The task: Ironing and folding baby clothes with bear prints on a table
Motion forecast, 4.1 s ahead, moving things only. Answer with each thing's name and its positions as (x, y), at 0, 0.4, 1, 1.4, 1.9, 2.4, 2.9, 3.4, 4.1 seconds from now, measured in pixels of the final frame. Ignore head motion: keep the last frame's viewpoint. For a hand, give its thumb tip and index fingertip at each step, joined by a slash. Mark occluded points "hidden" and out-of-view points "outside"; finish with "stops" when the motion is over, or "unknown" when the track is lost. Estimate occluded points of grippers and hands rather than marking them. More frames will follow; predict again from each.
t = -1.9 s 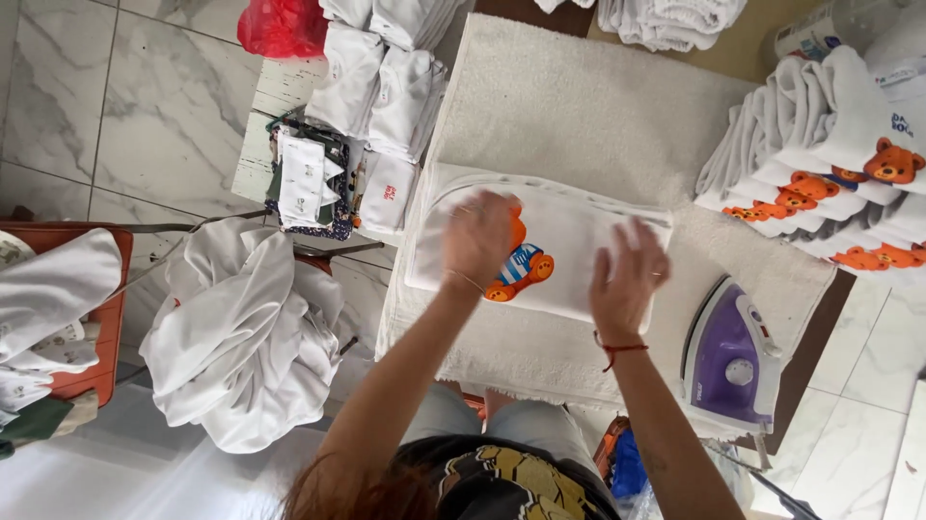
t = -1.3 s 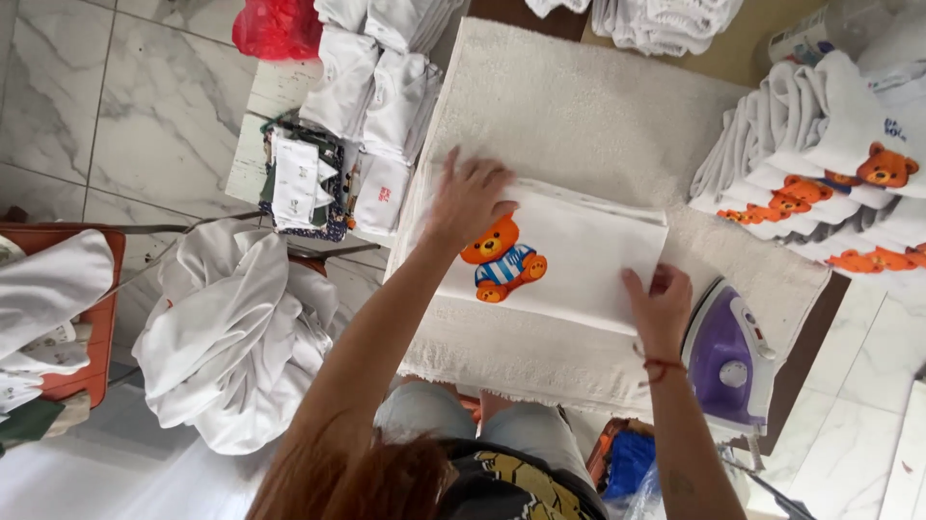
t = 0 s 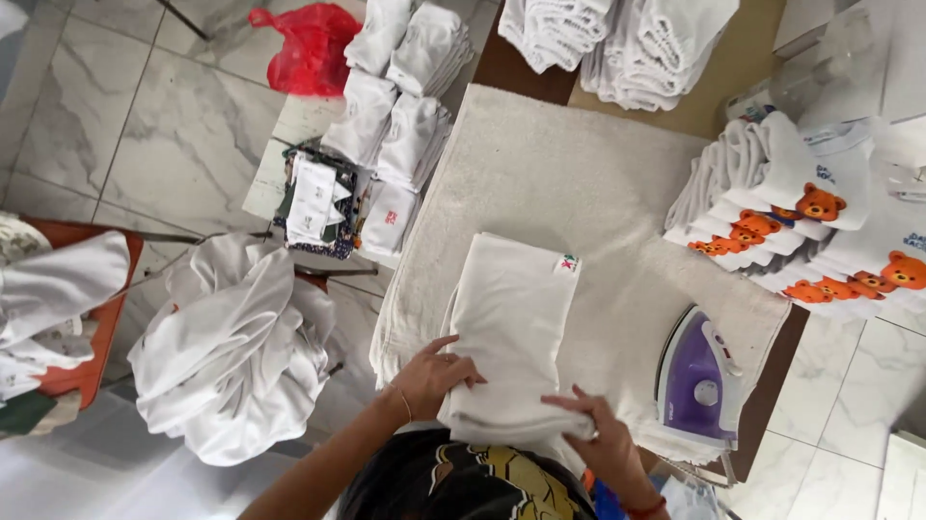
white baby blanket with bear print: (511, 335) (528, 288) (521, 292) (537, 290) (529, 295) (530, 311) (533, 309) (539, 346) (470, 123)
left hand: (440, 395)/(478, 378) (495, 290)/(475, 275) (506, 275)/(472, 256) (472, 302)/(476, 301) (523, 295)/(502, 271) (571, 295)/(576, 261) (501, 362)/(480, 332) (539, 372)/(507, 358) (420, 248)/(423, 232)
right hand: (558, 423)/(565, 406) (557, 306)/(570, 297) (551, 275)/(577, 283) (551, 351)/(579, 344) (512, 348)/(511, 325) (570, 315)/(588, 285) (581, 308)/(602, 295) (571, 362)/(569, 351) (531, 222)/(546, 205)

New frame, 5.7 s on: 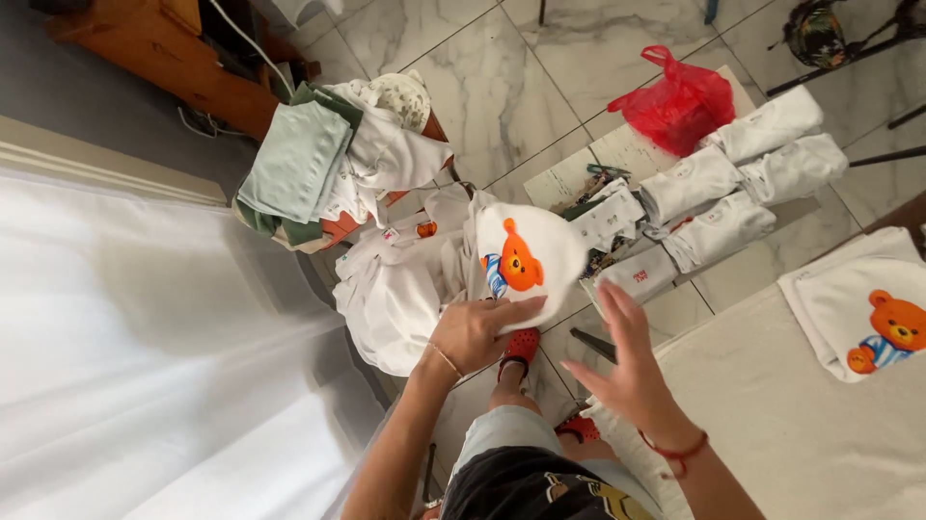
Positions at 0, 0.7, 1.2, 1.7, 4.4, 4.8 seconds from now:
white baby blanket with bear print: (514, 267) (644, 249) (721, 318) outside outside outside
left hand: (507, 324)/(538, 299) (369, 318)/(347, 294) (138, 91)/(138, 76) (781, 198)/(765, 229) outside outside

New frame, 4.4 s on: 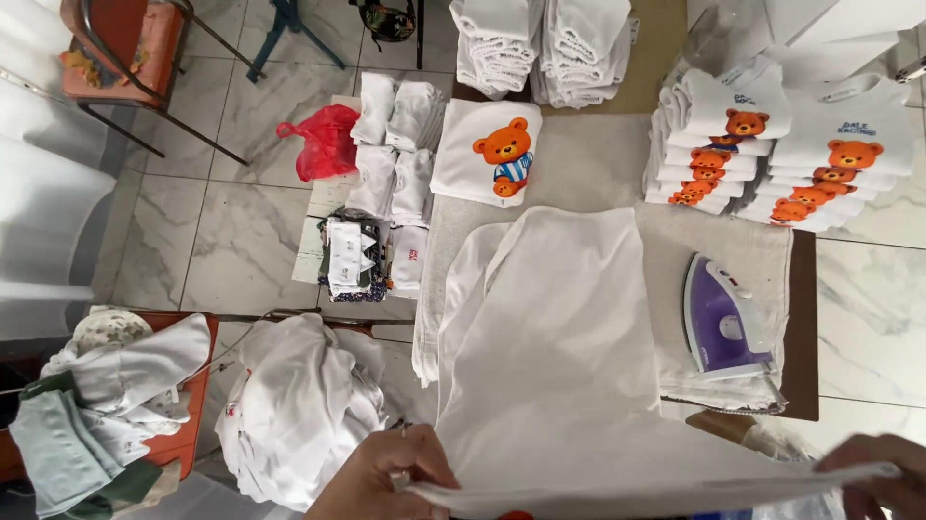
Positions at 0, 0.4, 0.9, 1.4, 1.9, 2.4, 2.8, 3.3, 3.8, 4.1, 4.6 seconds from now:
white baby blanket with bear print: (557, 368) (546, 302) (548, 287) (548, 285) (535, 282) (522, 269) (531, 288) (546, 281) (545, 289) (544, 286) (548, 319)
left hand: (450, 511)/(449, 493) (483, 361)/(479, 361) (511, 311)/(497, 311) (468, 250)/(465, 252) (451, 249)/(439, 249) (488, 296)/(484, 288) (453, 240)/(449, 242) (460, 239)/(454, 247) (475, 241)/(471, 232) (485, 258)/(476, 250) (479, 308)/(472, 313)
right hand: (831, 451)/(800, 448) (725, 354)/(715, 348) (511, 260)/(513, 246) (660, 215)/(672, 195) (471, 309)/(489, 305) (499, 305)/(504, 282) (606, 248)/(611, 240) (648, 221)/(654, 229) (618, 218)/(635, 211) (634, 223)/(654, 218) (673, 278)/(669, 268)

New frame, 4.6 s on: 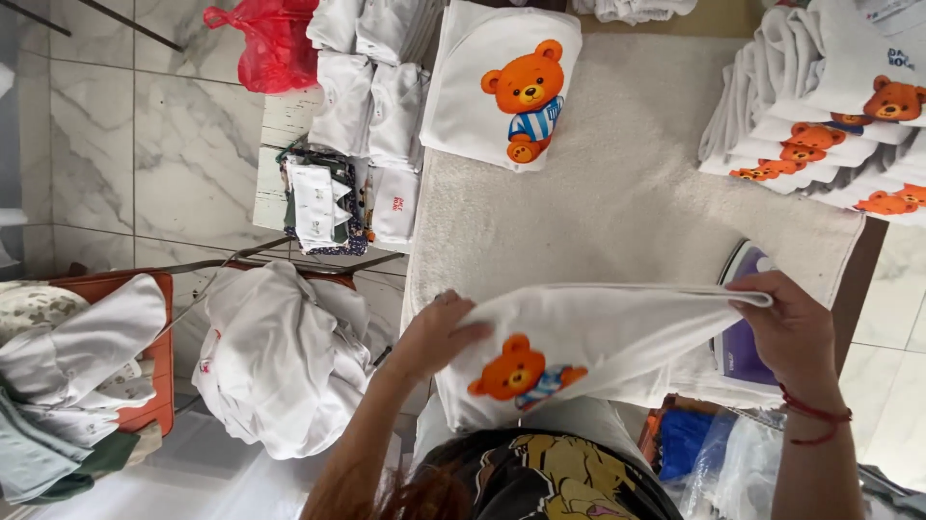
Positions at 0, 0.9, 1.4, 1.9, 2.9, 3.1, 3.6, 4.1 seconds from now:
white baby blanket with bear print: (572, 347) (644, 473) outside outside outside outside outside outside
left hand: (488, 332)/(478, 331) (489, 443)/(514, 437) outside/(546, 514) outside (583, 499)/(593, 479) (594, 471)/(601, 462) outside (591, 485)/(613, 467)
right hand: (736, 304)/(735, 292) outside outside outside outside outside outside outside

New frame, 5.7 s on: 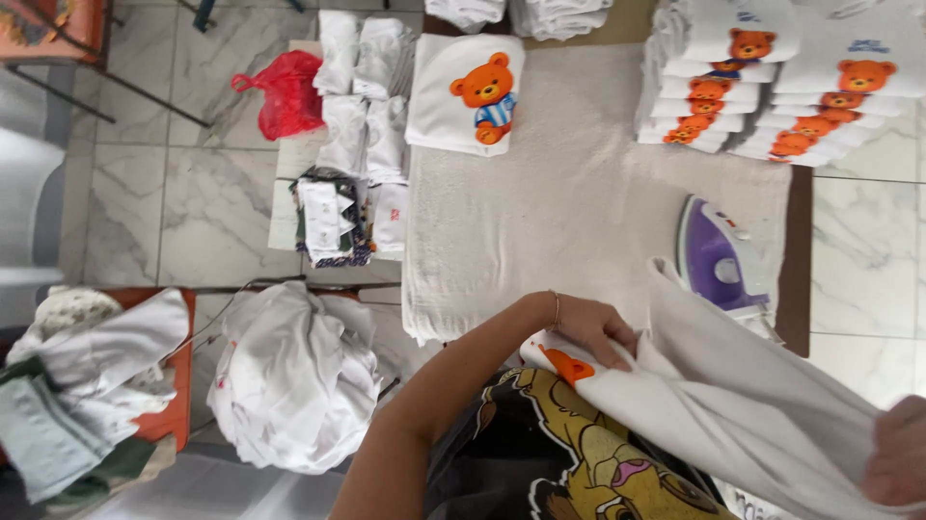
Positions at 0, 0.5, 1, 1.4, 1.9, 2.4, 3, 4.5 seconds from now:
white baby blanket with bear print: (716, 402) (565, 353) (635, 165) (560, 228) (561, 228) (564, 226) (561, 223) (583, 180)
left hand: (625, 368)/(634, 369) (485, 408)/(479, 379) (387, 175)/(429, 161) (459, 328)/(481, 322) (481, 299)/(461, 291) (478, 302)/(472, 308) (482, 300)/(478, 317) (483, 169)/(475, 166)

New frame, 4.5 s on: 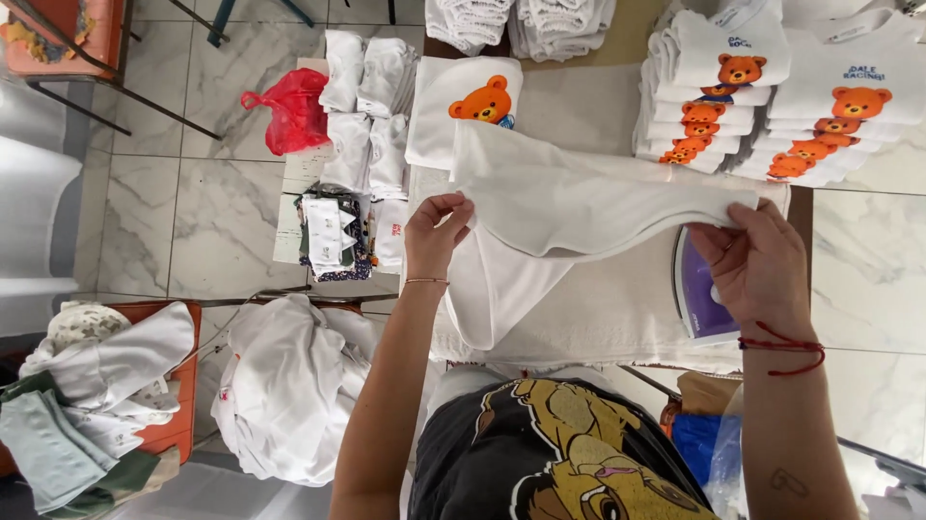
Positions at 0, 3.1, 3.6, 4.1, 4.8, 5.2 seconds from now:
white baby blanket with bear print: (564, 217) hidden hidden (605, 51) (533, 264) (529, 276)

